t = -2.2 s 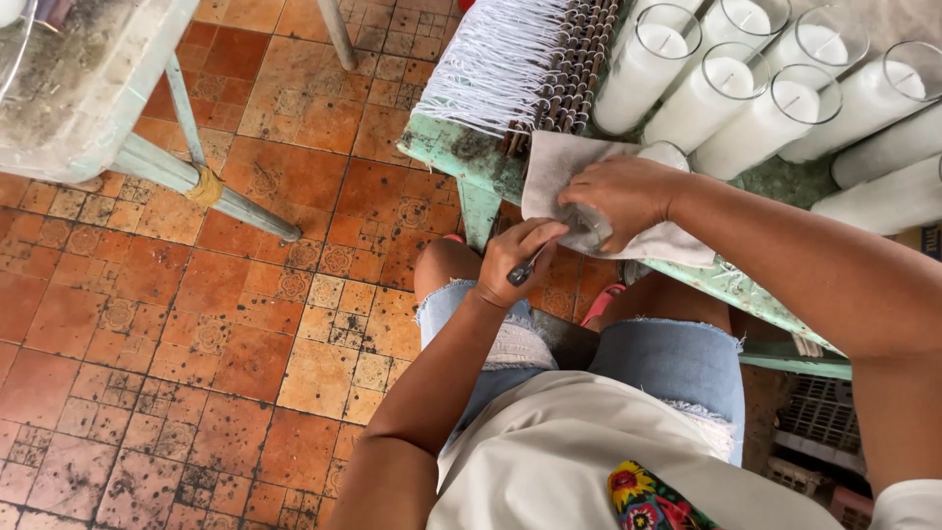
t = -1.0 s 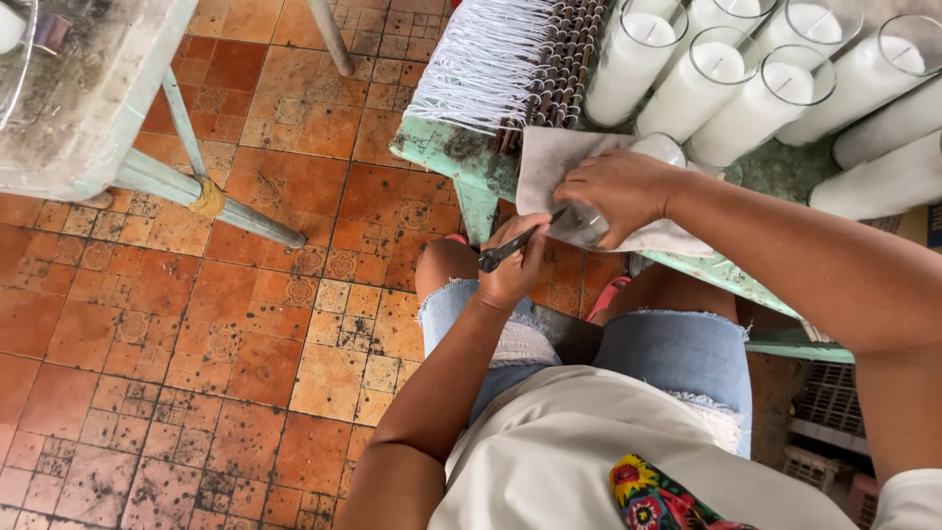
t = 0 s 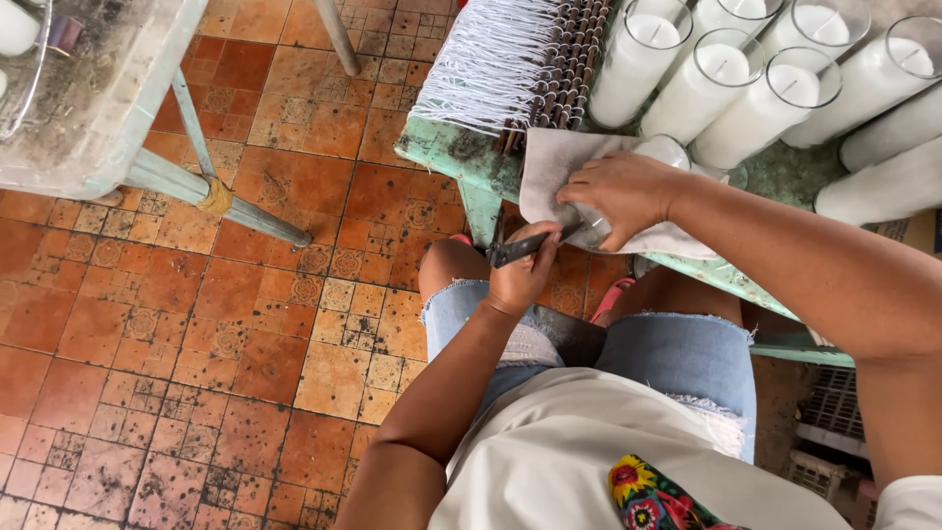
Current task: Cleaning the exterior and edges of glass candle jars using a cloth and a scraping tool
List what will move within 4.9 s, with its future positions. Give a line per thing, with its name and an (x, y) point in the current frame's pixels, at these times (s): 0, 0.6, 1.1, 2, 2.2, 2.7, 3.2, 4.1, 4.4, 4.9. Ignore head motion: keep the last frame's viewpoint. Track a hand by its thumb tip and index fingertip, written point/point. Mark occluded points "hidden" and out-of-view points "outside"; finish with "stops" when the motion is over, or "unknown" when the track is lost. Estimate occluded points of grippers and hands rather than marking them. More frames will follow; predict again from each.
white candle in glass jar: (621, 190) (622, 192) (622, 191) (624, 191) (622, 191) (624, 191) (645, 205) (770, 254) (740, 236) (653, 170)
black-handled knife: (536, 243) (532, 262) (528, 258) (531, 248) (535, 249) (534, 248) (497, 237) (601, 204) (550, 196) (542, 179)
left hand: (553, 234)/(558, 228) (552, 237)/(566, 227) (553, 232)/(565, 223) (555, 231)/(564, 226) (559, 235)/(564, 229) (559, 237)/(564, 232) (523, 225)/(530, 215) (627, 192)/(643, 174) (576, 184)/(584, 164) (583, 164)/(589, 141)
right hand: (604, 251)/(557, 201) (606, 252)/(562, 203) (605, 250)/(563, 202) (607, 250)/(563, 202) (606, 250)/(563, 202) (605, 250)/(564, 201) (621, 249)/(604, 184) (841, 241)/(779, 219) (826, 221)/(799, 196) (607, 187)/(680, 132)

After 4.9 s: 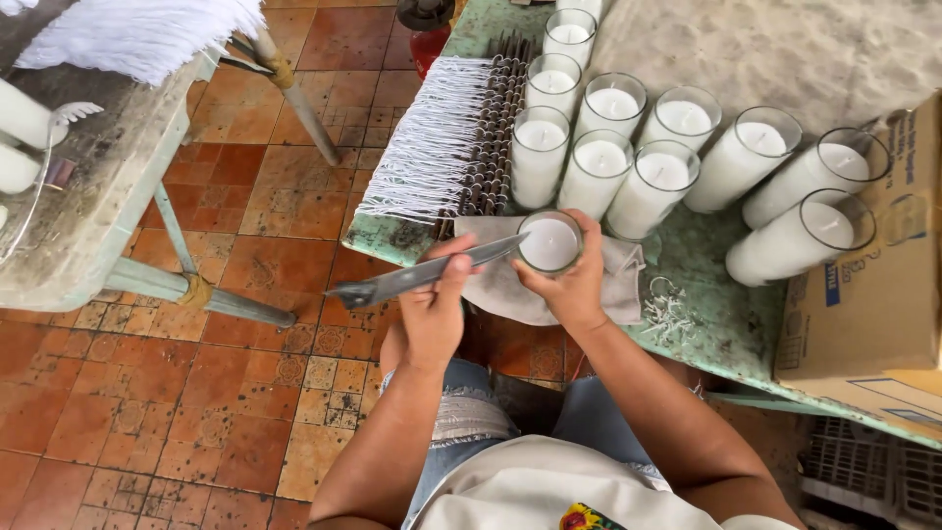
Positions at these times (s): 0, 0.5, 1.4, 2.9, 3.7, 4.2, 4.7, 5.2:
white candle in glass jar: (549, 247) (552, 245) (549, 243) (549, 246) (502, 248) stops
black-handled knife: (430, 271) (513, 224) (422, 210) (423, 234) (488, 228) (507, 205) (492, 187) (486, 204)
left hand: (463, 256)/(468, 235) (545, 213)/(548, 212) (448, 201)/(460, 195) (468, 231)/(481, 225) (497, 223)/(497, 216) (505, 220)/(495, 210) (497, 214)/(477, 214) (502, 224)/(479, 225)
right hand: (512, 265)/(567, 214) (516, 270)/(575, 213) (518, 276)/(586, 198) (531, 270)/(573, 194) (497, 278)/(504, 209) (494, 272)/(495, 204) (496, 277)/(497, 207) (499, 284)/(502, 215)

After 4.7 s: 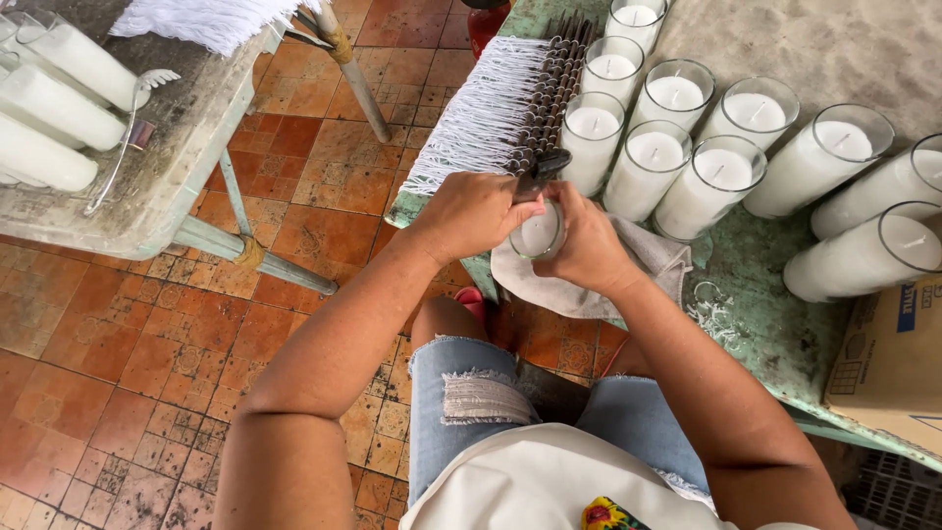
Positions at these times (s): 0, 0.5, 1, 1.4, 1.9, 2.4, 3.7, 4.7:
white candle in glass jar: (537, 233) (541, 238) (554, 254) (559, 262) (559, 263) (561, 269) (686, 274) (606, 224)
black-handled knife: (539, 177) (531, 193) (490, 196) (526, 221) (541, 233) (544, 230) (445, 228) (480, 249)
left hand: (541, 204)/(521, 203) (546, 215)/(522, 215) (524, 216)/(527, 210) (552, 244)/(537, 240) (553, 249)/(537, 235) (559, 254)/(532, 252) (450, 216)/(469, 213) (506, 245)/(518, 248)
right hand: (534, 268)/(542, 198) (536, 276)/(547, 206) (548, 281)/(565, 219) (546, 285)/(573, 226) (545, 286)/(575, 223) (542, 288)/(575, 240) (721, 274)/(749, 236) (587, 307)/(615, 276)

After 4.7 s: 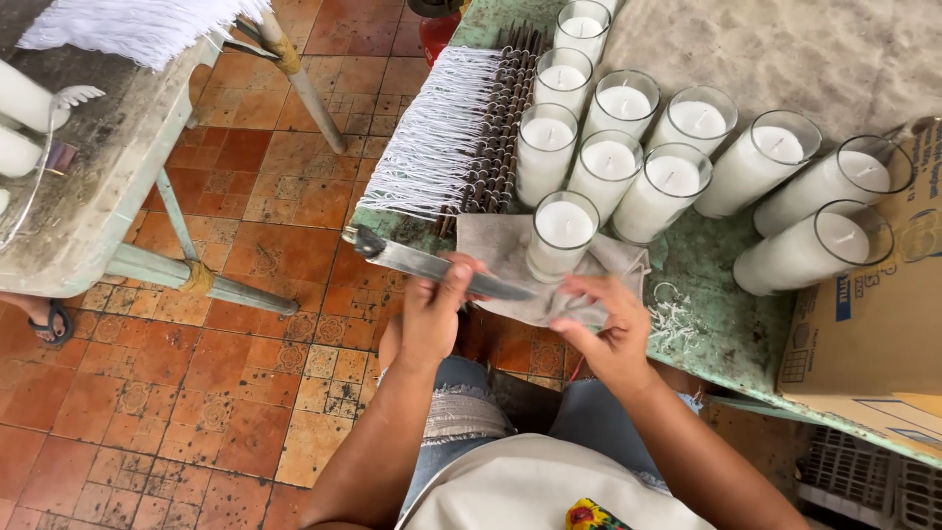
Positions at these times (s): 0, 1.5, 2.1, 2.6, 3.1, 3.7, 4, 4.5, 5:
black-handled knife: (439, 268) (511, 242) (510, 223) (507, 221) (508, 227) (510, 222) (508, 223) (513, 212) (511, 162)
left hand: (464, 263)/(477, 265) (552, 212)/(563, 210) (551, 211)/(555, 209) (549, 209)/(554, 209) (553, 211)/(559, 210) (553, 213)/(558, 212) (552, 213)/(556, 211) (563, 216)/(562, 217) (555, 192)/(557, 190)
right hand: (548, 320)/(573, 287) (544, 267)/(589, 197) (535, 272)/(548, 191) (532, 263)/(584, 202) (527, 267)/(602, 200) (539, 286)/(582, 189) (535, 271)/(582, 198) (567, 283)/(565, 202) (570, 283)/(567, 208)

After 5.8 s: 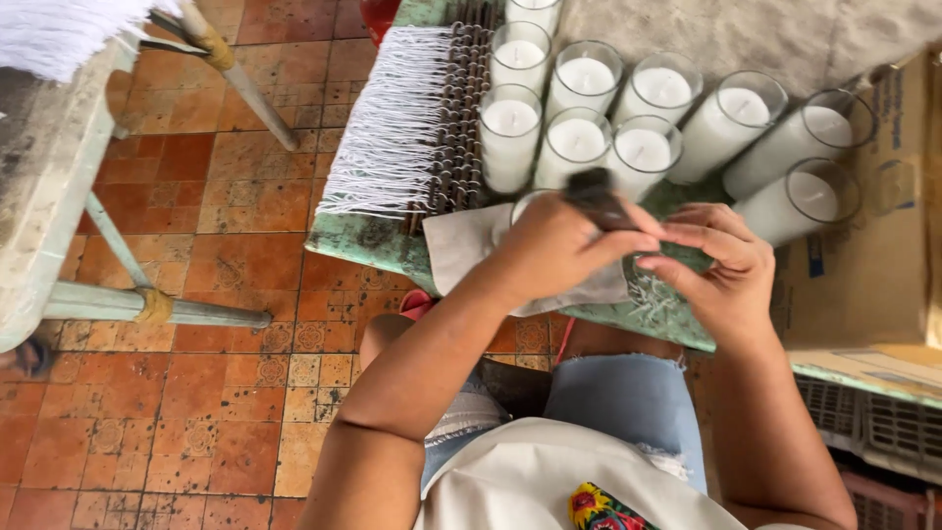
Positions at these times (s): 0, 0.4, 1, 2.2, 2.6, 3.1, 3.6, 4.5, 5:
white candle in glass jar: (524, 216) (524, 216) (524, 216) (538, 238) (537, 238) (535, 240) (535, 240) (601, 364) (630, 380)
black-handled knife: (605, 208) (701, 233) (502, 195) (499, 217) (428, 170) (467, 285) (416, 162) (412, 185) (412, 185)
light grey wiping cloth: (508, 258) (508, 258) (508, 258) (508, 258) (508, 258) (508, 258) (508, 258) (512, 286) (504, 346)
left hand: (651, 238)/(654, 233) (717, 270)/(677, 253) (577, 206)/(578, 197) (545, 210)/(541, 211) (487, 184)/(495, 184) (506, 297)/(512, 298) (414, 188)/(406, 168) (452, 282)/(439, 289) (461, 349)/(452, 347)
right hand: (642, 263)/(658, 233) (683, 281)/(683, 274) (671, 301)/(667, 257) (528, 270)/(550, 195) (525, 268)/(552, 191) (533, 340)/(541, 331) (546, 315)/(568, 270) (605, 401)/(594, 315) (641, 425)/(612, 336)

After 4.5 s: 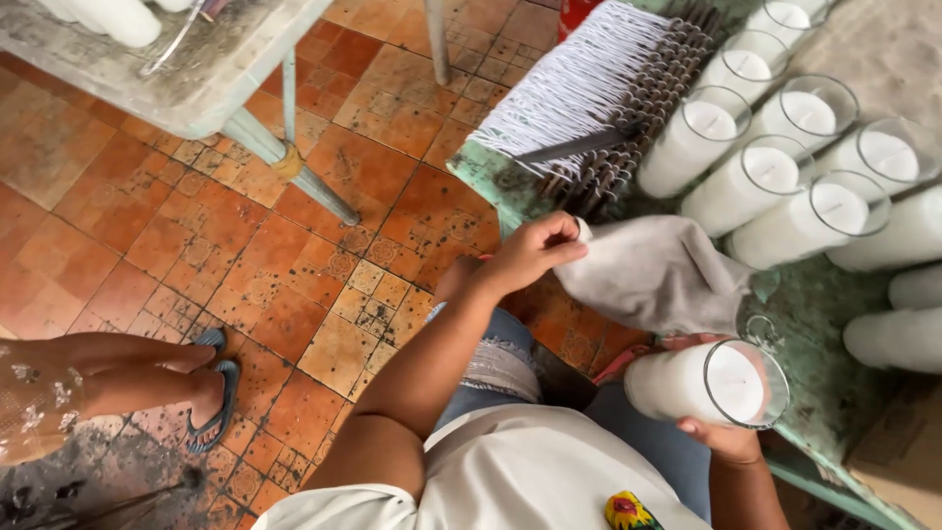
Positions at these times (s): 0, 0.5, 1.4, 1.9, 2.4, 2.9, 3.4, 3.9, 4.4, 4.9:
white candle in glass jar: (704, 384) (719, 415) (649, 385) (644, 424) (641, 427) (649, 423) (640, 382) (657, 387) (748, 510) (683, 405)
light grey wiping cloth: (655, 272) (625, 326) (601, 307) (681, 354) (630, 374) (629, 362) (609, 303) (652, 267) (543, 255) (645, 257)
left hand: (582, 249)/(566, 250) (551, 315)/(542, 309) (537, 261)/(534, 264) (641, 339)/(637, 342) (644, 368)/(656, 356) (628, 338)/(651, 331) (574, 259)/(582, 249) (543, 205)/(583, 203) (482, 217)/(498, 222) (552, 211)/(613, 228)
right hand: (684, 422)/(707, 341) (703, 463)/(710, 371) (665, 344)/(600, 347) (663, 383)/(578, 364) (655, 396)/(553, 387) (663, 422)/(575, 383) (617, 408)/(620, 333) (648, 441)/(622, 334) outside/(728, 398) (676, 464)/(636, 358)

